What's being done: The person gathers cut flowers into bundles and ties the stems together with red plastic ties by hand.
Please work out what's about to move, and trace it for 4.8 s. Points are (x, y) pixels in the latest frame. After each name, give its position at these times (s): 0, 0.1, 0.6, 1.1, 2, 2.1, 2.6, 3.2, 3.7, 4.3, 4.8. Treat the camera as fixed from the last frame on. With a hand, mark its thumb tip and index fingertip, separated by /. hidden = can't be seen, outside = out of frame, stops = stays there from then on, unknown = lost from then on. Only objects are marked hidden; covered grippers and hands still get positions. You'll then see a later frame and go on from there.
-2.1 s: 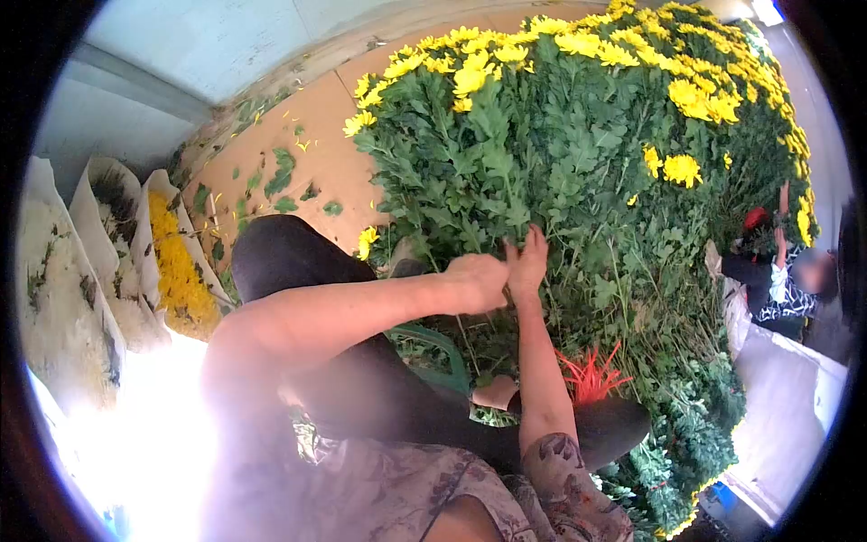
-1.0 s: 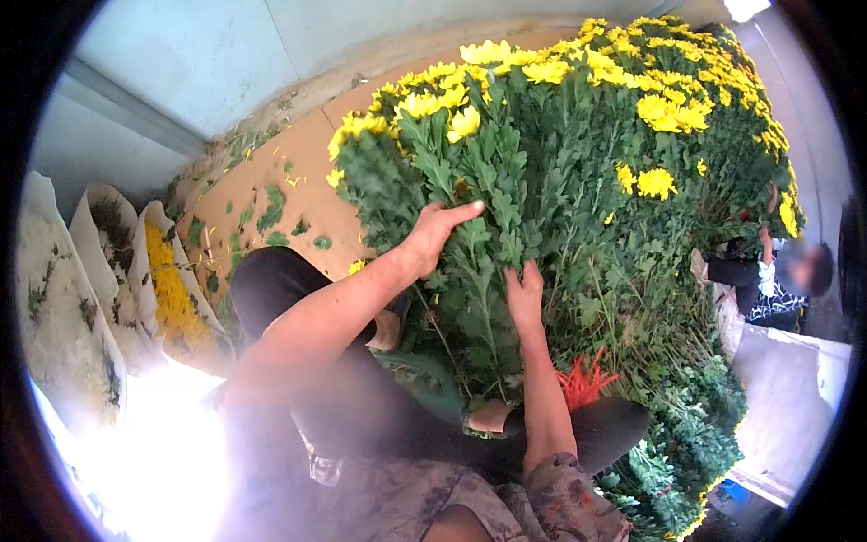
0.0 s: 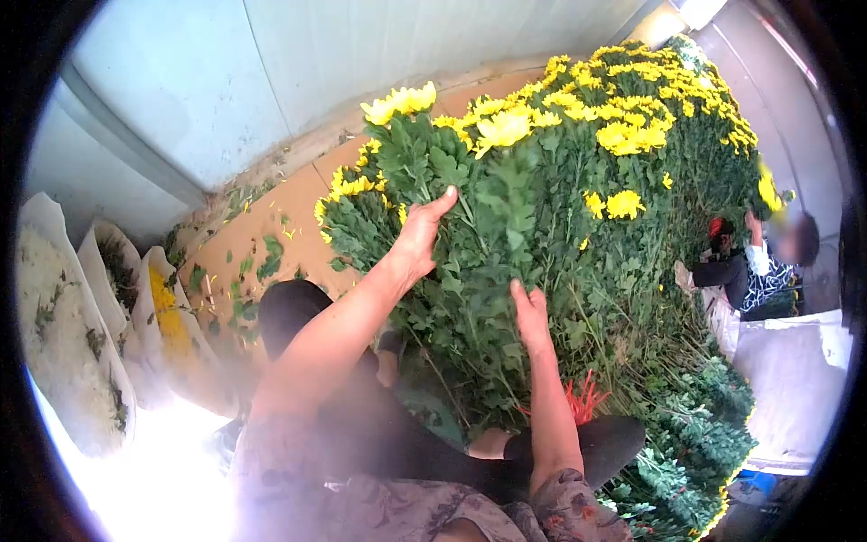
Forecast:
bunch of yellow chrysanthemums: (447, 224) (453, 228) (442, 233) (399, 219) (321, 238) (329, 238) (377, 202) (389, 183) (411, 195) (466, 186) (474, 194)
left hand: (453, 188)/(465, 199) (457, 194)/(465, 205) (438, 180)/(444, 187) (309, 113)/(320, 109) (286, 157)/(290, 156) (292, 152)/(295, 152) (377, 143)/(364, 139) (395, 144)/(399, 147) (408, 161)/(436, 165) (442, 166)/(468, 174) (476, 212)/(479, 215)
right hand: (513, 284)/(518, 285) (516, 275)/(521, 276) (465, 278)/(471, 263) (418, 348)/(423, 330) (485, 304)/(500, 288) (471, 309)/(485, 296) (536, 255)/(558, 236) (460, 233)/(468, 208) (521, 312)/(526, 309) (483, 278)/(497, 269) (484, 286)/(486, 276)

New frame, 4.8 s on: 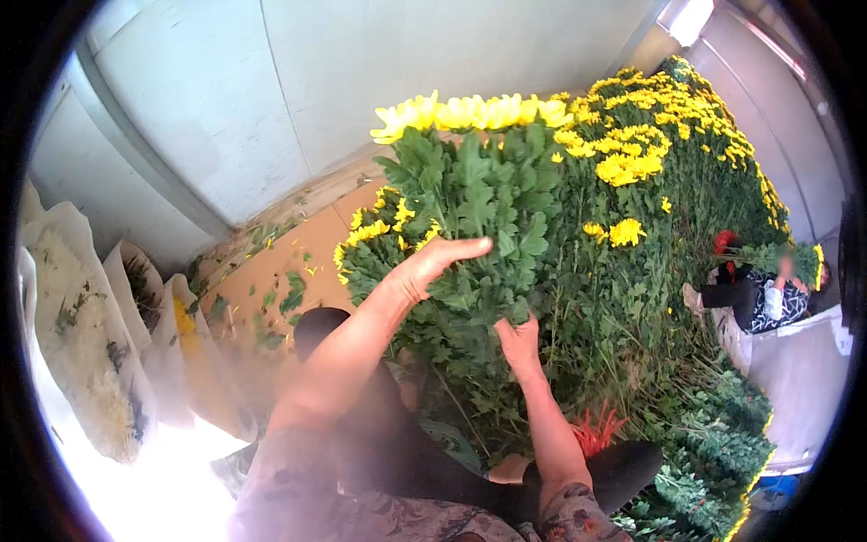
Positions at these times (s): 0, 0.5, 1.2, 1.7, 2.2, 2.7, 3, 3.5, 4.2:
bunch of yellow chrysanthemums: (485, 230) (452, 239) (422, 237) (442, 239) (426, 237) (410, 215) (411, 213) (419, 213) (469, 217)
left hand: (488, 244)/(490, 247) (482, 246)/(470, 237) (429, 212)/(422, 199) (453, 213)/(443, 200) (437, 211)/(430, 196) (422, 205)/(419, 196) (423, 203)/(421, 195) (433, 204)/(431, 197) (476, 202)/(477, 205)
right hand: (497, 314)/(498, 305) (475, 323)/(481, 312) (555, 318)/(564, 313) (554, 267)/(568, 255) (520, 296)/(524, 278) (557, 303)/(573, 299) (591, 302)/(607, 295) (541, 273)/(551, 278) (548, 262)/(560, 247)

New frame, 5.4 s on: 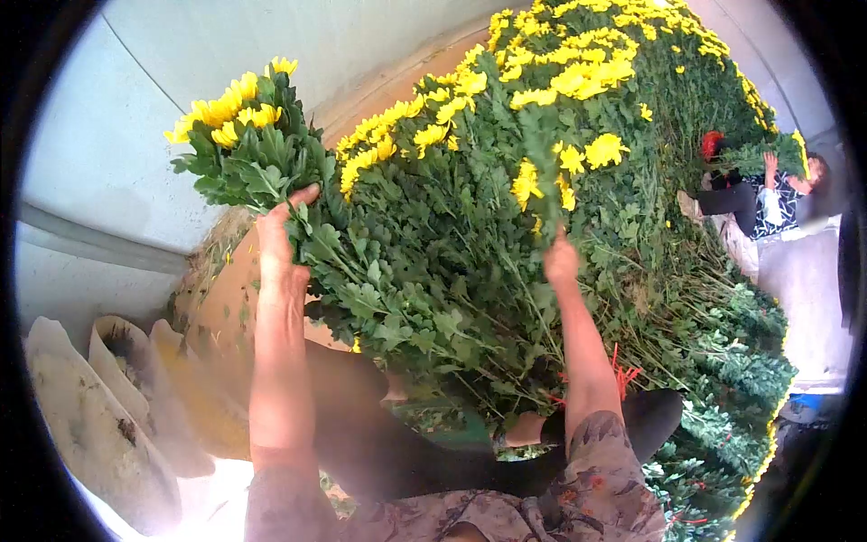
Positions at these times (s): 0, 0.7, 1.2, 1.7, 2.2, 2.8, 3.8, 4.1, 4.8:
bunch of yellow chrysanthemums: (305, 217) (293, 234) (295, 243) (290, 253) (246, 292) (258, 258) (294, 228) (288, 236) (331, 213)
left hand: (304, 188)/(308, 181) (291, 193)/(293, 182) (283, 197)/(286, 185) (274, 208)/(276, 188) (212, 285)/(245, 297) (223, 267)/(275, 251) (296, 192)/(303, 190) (278, 201)/(289, 197) (326, 193)/(338, 190)
right hand: (548, 247)/(565, 222) (505, 222)/(507, 210) (500, 268)/(501, 236) (457, 249)/(467, 231) (456, 249)/(463, 238) (461, 269)/(457, 252) (508, 200)/(524, 178) (440, 256)/(450, 232) (434, 253)/(437, 210)

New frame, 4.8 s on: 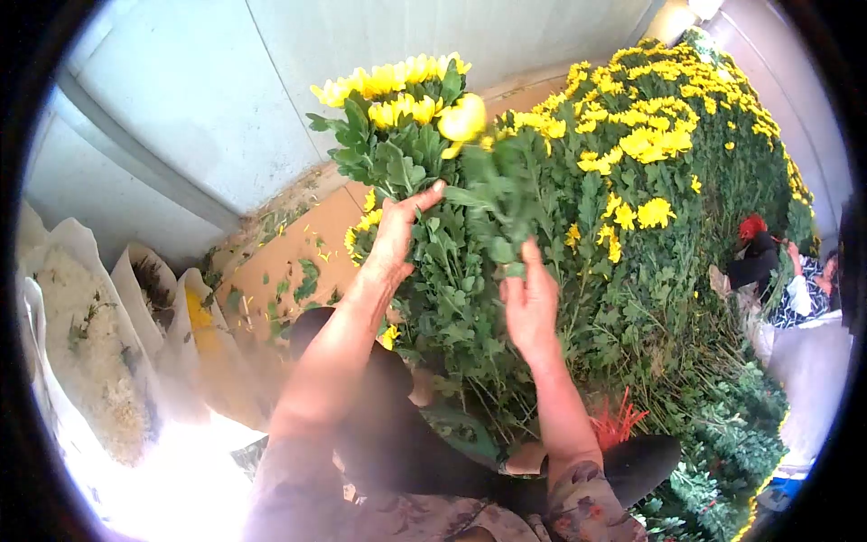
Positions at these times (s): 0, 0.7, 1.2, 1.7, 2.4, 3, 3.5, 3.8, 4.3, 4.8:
bunch of yellow chrysanthemums: (427, 210) (381, 234) (370, 264) (283, 237) (252, 252) (270, 248) (292, 243) (295, 235) (283, 229) (268, 276)
left hand: (430, 191)/(435, 192) (349, 157)/(347, 154) (270, 151)/(278, 131) (165, 187)/(171, 166) (152, 238)/(140, 219) (167, 203)/(174, 185) (173, 210)/(175, 189) (163, 202)/(170, 184) (170, 185)/(178, 164) (82, 253)/(104, 205)
right hand: (510, 267)/(520, 231) (429, 373)/(430, 364) (472, 400)/(475, 384) (437, 378)/(439, 362) (488, 294)/(490, 273) (429, 354)/(431, 331) (441, 350)/(439, 333) (441, 355)/(443, 334) (464, 360)/(458, 351) (689, 392)/(697, 371)

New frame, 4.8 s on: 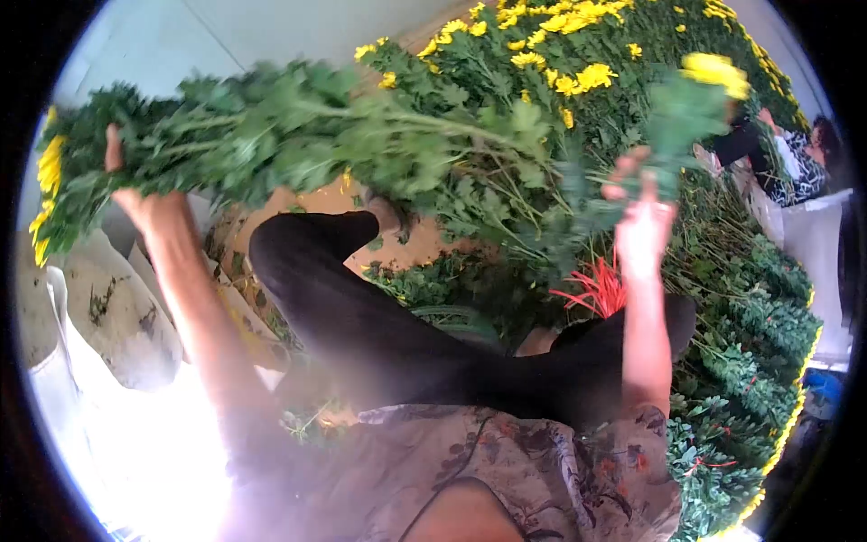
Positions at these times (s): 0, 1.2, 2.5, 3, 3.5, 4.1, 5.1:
bunch of yellow chrysanthemums: (230, 135) (295, 116) (298, 117) (301, 118) (303, 130) (310, 124) (346, 99)
left hand: (114, 133)/(128, 113) (290, 119)/(311, 106) (288, 122)/(316, 110) (295, 123)/(319, 106) (292, 149)/(318, 134) (296, 141)/(325, 128) (351, 115)/(351, 99)
right hand: (643, 172)/(643, 152) (464, 127)/(473, 105) (473, 159)/(473, 141) (462, 176)/(472, 159) (485, 150)/(489, 142) (578, 81)/(595, 76) (594, 114)/(607, 104)

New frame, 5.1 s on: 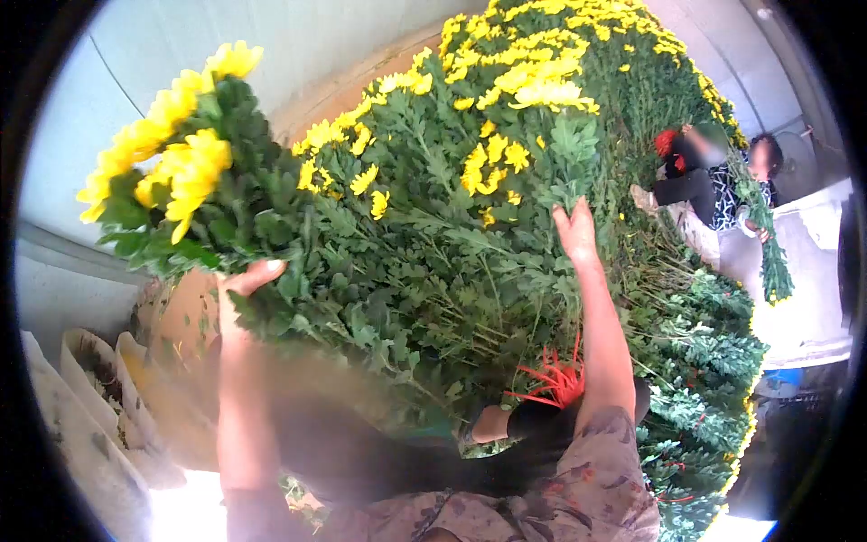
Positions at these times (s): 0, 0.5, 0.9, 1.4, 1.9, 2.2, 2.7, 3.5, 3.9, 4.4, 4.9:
bunch of yellow chrysanthemums: (264, 237) (408, 222) (459, 215) (493, 232) (467, 203) (483, 181) (500, 226) (513, 366) (514, 412) (509, 383) (467, 329)
left hand: (274, 269)/(270, 230) (440, 259)/(421, 197) (478, 214)/(450, 194) (512, 220)/(501, 200) (502, 207)/(491, 189) (464, 196)/(463, 183) (499, 306)/(508, 253) unknown
right hand: (555, 207)/(568, 191) (608, 153)/(620, 129) (814, 148)/(812, 148) unknown

